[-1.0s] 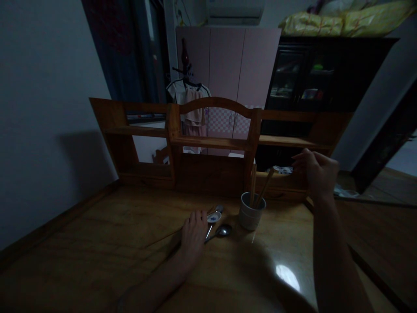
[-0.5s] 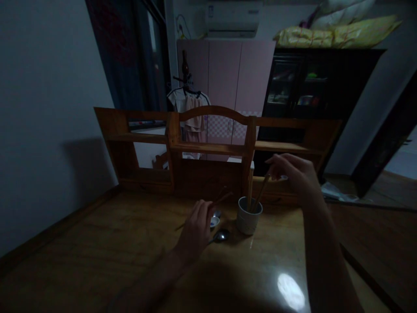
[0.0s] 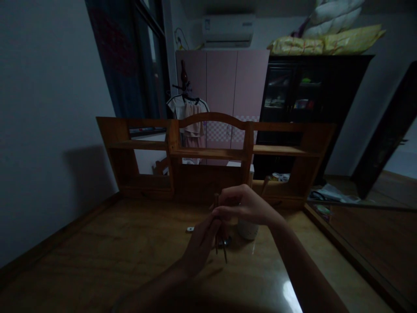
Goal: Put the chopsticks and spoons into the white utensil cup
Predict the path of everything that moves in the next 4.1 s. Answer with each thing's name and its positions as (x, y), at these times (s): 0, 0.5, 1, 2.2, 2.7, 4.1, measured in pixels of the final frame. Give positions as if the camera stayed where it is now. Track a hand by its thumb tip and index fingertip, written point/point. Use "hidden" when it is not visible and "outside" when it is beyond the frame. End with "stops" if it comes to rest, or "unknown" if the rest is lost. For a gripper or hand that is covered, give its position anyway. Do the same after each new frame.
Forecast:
left hand: (218, 219)/(224, 230) (218, 238)/(225, 241) (220, 242)/(224, 250) (219, 236)/(227, 239) (218, 236)/(221, 253) (223, 242)/(224, 243)
right hand: (216, 214)/(219, 213) (215, 215)/(215, 214) (218, 227)/(212, 222) (215, 213)/(215, 213) (213, 212)/(213, 213) (218, 206)/(221, 208)

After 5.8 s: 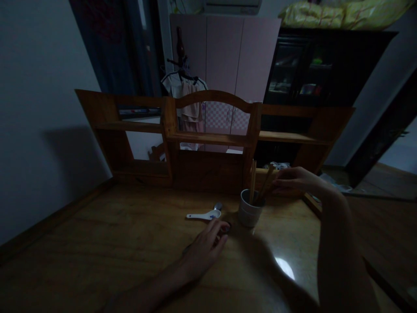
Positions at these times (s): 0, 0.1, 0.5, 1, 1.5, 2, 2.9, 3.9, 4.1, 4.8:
large metal spoon: (223, 229) (223, 229) (223, 229) (223, 229) (223, 229) (223, 229) (217, 231) (232, 206) (264, 176) (251, 193)
left hand: (226, 236)/(231, 229) (226, 236)/(231, 229) (226, 237)/(230, 228) (226, 236)/(231, 228) (226, 237)/(231, 229) (226, 236)/(231, 229) (215, 233)/(213, 234) (217, 230)/(221, 228) (220, 227)/(224, 224) (217, 229)/(224, 230)
right hand: (275, 181)/(276, 185) (275, 184)/(273, 186) (276, 185)/(273, 186) (274, 181)/(271, 186) (276, 181)/(271, 185) (279, 180)/(273, 181) (327, 137)/(318, 139) (250, 192)/(239, 181) (283, 159)/(278, 153) (245, 181)/(245, 183)

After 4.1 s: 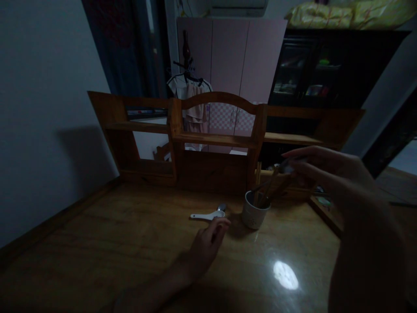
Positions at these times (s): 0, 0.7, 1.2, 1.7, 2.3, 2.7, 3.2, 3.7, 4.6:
large metal spoon: (272, 178) (256, 195) (254, 197) (250, 198) (250, 198) (250, 198) (250, 198) hidden hidden
small metal spoon: (220, 211) (220, 211) (220, 211) (220, 211) (220, 211) (220, 211) (222, 223) (225, 203) (256, 186)
left hand: (225, 227)/(228, 225) (221, 229)/(228, 231) (222, 229)/(228, 230) (221, 230)/(228, 232) (213, 225)/(210, 224) (212, 229)/(211, 234) (217, 234)/(216, 238) (219, 219)/(222, 226) (225, 229)/(225, 220)
right hand: (291, 162)/(286, 155) (250, 183)/(250, 185) (244, 187)/(244, 188) (244, 188)/(243, 179) (294, 152)/(290, 155) (286, 155)/(282, 159) (283, 155)/(279, 160) (250, 177)/(246, 177) (278, 158)/(276, 165)

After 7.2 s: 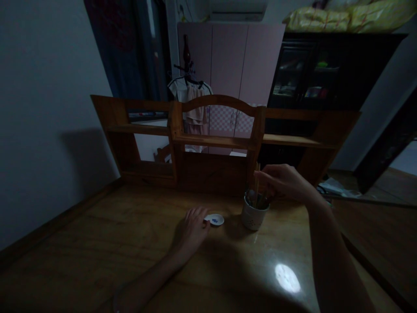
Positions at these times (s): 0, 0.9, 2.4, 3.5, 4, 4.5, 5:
white ceramic spoon: (210, 218) (212, 216) (283, 166) (259, 202) (255, 205) stops
left hand: (208, 220)/(213, 210) (213, 218)/(218, 218) (227, 232)/(218, 253) (231, 240)/(216, 260) stops
right hand: (258, 174)/(265, 185) (265, 165)/(267, 178) (298, 161)/(297, 155) (259, 200)/(258, 199) (261, 208)/(262, 208) (260, 208)/(261, 210) (260, 207)/(258, 209)

